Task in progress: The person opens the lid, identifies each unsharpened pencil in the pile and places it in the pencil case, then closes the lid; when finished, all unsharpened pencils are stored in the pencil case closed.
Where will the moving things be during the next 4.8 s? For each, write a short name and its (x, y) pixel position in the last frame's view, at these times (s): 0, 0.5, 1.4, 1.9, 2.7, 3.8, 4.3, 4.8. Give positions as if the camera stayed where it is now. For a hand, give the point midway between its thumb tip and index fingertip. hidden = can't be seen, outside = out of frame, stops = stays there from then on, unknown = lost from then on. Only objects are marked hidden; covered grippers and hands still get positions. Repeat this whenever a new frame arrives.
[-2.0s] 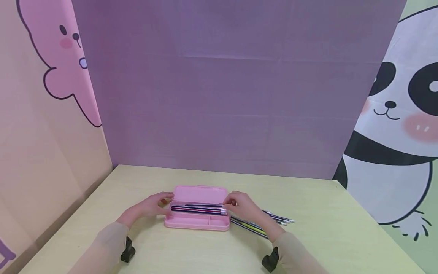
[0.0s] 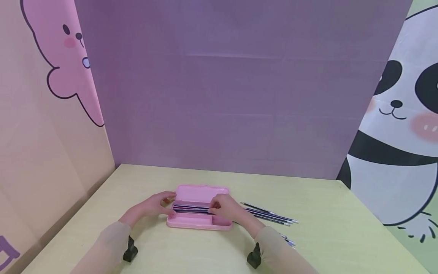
right hand: (218, 208) (220, 206) (232, 205) (243, 207) (260, 216) (276, 231) (278, 230) (282, 230)

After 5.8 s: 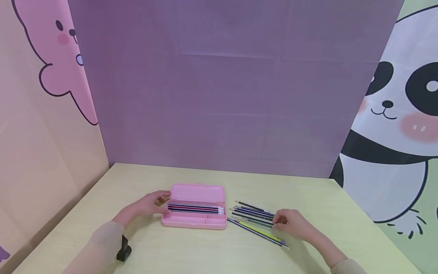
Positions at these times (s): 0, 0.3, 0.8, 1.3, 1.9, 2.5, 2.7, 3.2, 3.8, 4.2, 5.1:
dark striped unsharpened pencil: (257, 219) (256, 212) (249, 208) (241, 207) (232, 203) (222, 202) (218, 201) (210, 201) (198, 203) (195, 205) (195, 207)
right hand: (279, 222) (278, 217) (271, 211) (263, 208) (253, 204) (244, 201) (241, 200) (233, 200) (221, 201) (217, 202) (217, 203)

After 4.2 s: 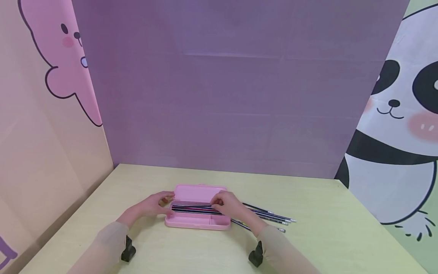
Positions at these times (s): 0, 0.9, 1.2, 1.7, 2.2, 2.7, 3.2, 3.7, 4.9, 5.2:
right hand: (220, 203) (220, 204) (222, 203) (226, 201) (237, 205) (248, 208) (260, 218) (268, 228) (277, 234) (278, 230)

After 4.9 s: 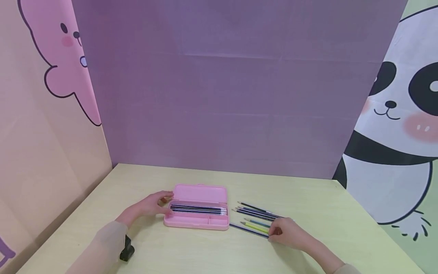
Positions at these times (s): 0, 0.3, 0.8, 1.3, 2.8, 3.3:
blue striped unsharpened pencil: (258, 234) (258, 231) (258, 223) (250, 215) (211, 204) (200, 204)
right hand: (275, 234) (276, 230) (277, 222) (270, 215) (234, 204) (224, 203)

